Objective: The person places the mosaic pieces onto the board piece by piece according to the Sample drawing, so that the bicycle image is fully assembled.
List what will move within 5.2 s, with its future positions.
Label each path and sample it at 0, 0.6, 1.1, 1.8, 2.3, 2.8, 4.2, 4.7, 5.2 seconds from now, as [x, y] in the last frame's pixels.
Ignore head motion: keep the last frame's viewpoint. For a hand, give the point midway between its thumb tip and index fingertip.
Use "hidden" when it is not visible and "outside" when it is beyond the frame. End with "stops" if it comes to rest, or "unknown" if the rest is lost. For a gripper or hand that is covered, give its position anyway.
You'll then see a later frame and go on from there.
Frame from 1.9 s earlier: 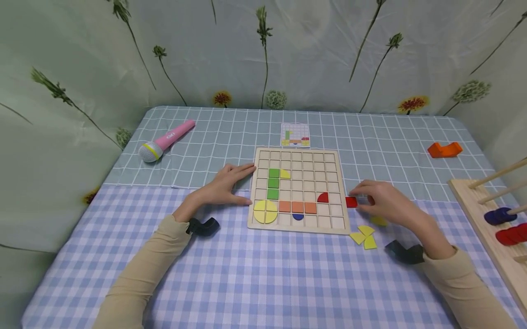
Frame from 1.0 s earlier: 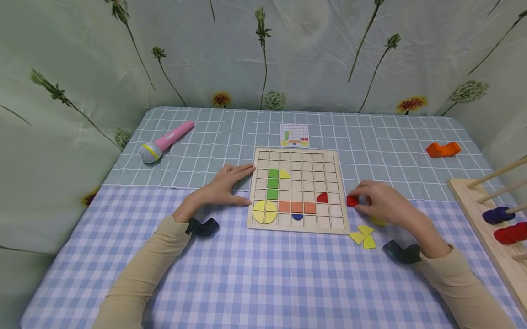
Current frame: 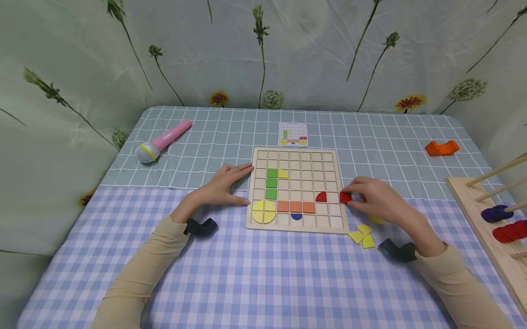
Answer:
red square tile: [345, 196] [336, 196] stops
yellow quarter-circle tile: [377, 220] [377, 220] [377, 220] [377, 220] [377, 220] [377, 220] [380, 213] [369, 209] [346, 205]
right hand: [344, 200] [335, 200] [333, 199] [330, 199] [344, 200] [365, 213] [375, 216] [364, 209] [342, 205]

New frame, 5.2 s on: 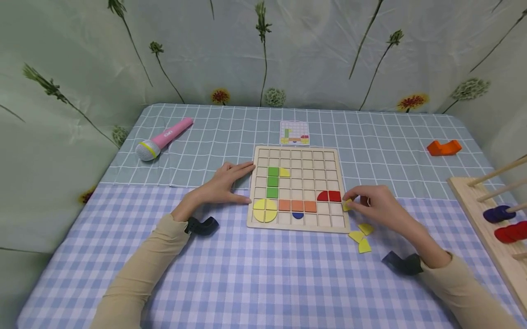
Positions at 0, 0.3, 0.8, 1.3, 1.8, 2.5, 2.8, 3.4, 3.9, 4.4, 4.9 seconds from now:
yellow quarter-circle tile: [348, 205] [337, 204] [326, 204] stops
right hand: [344, 205] [334, 205] [321, 205] [322, 208] [321, 209] [320, 210] [327, 207] [347, 212] [359, 222] [361, 232] [364, 233]

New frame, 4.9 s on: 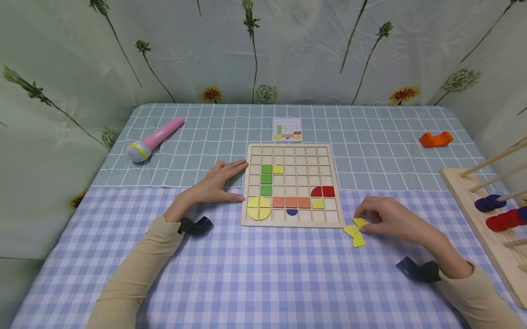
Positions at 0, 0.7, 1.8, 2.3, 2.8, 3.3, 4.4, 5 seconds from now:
yellow quarter-circle tile: [360, 222] [362, 222] [332, 202] stops
right hand: [357, 228] [362, 224] [330, 200] [329, 204] [330, 207] [339, 214] [350, 231] [354, 231]

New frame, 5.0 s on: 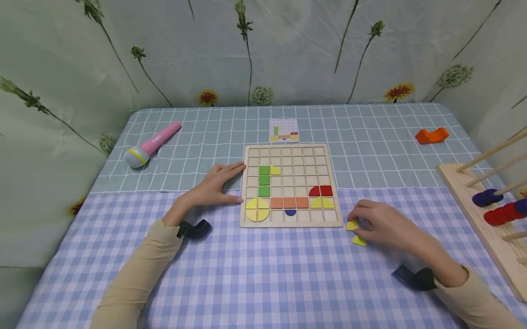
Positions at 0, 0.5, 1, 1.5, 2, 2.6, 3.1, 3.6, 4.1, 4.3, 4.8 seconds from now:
yellow quarter-circle tile: [352, 225] [345, 221] [325, 222] [321, 224] [320, 221] [318, 217] stops
right hand: [352, 229] [342, 225] [323, 225] [320, 229] [318, 226] [315, 224] [316, 222] [324, 221] [352, 234] [356, 241] [358, 246]

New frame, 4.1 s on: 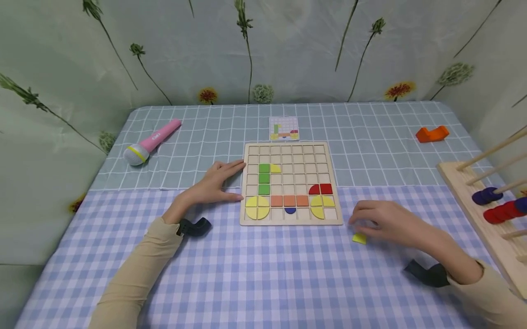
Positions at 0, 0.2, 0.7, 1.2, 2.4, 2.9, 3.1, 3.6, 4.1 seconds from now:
yellow quarter-circle tile: [360, 239] [358, 238] [360, 237] [365, 236] [338, 213] [334, 214] [336, 217] [335, 214] [329, 212]
right hand: [352, 232] [356, 239] [358, 244] [357, 241] [334, 217] stops

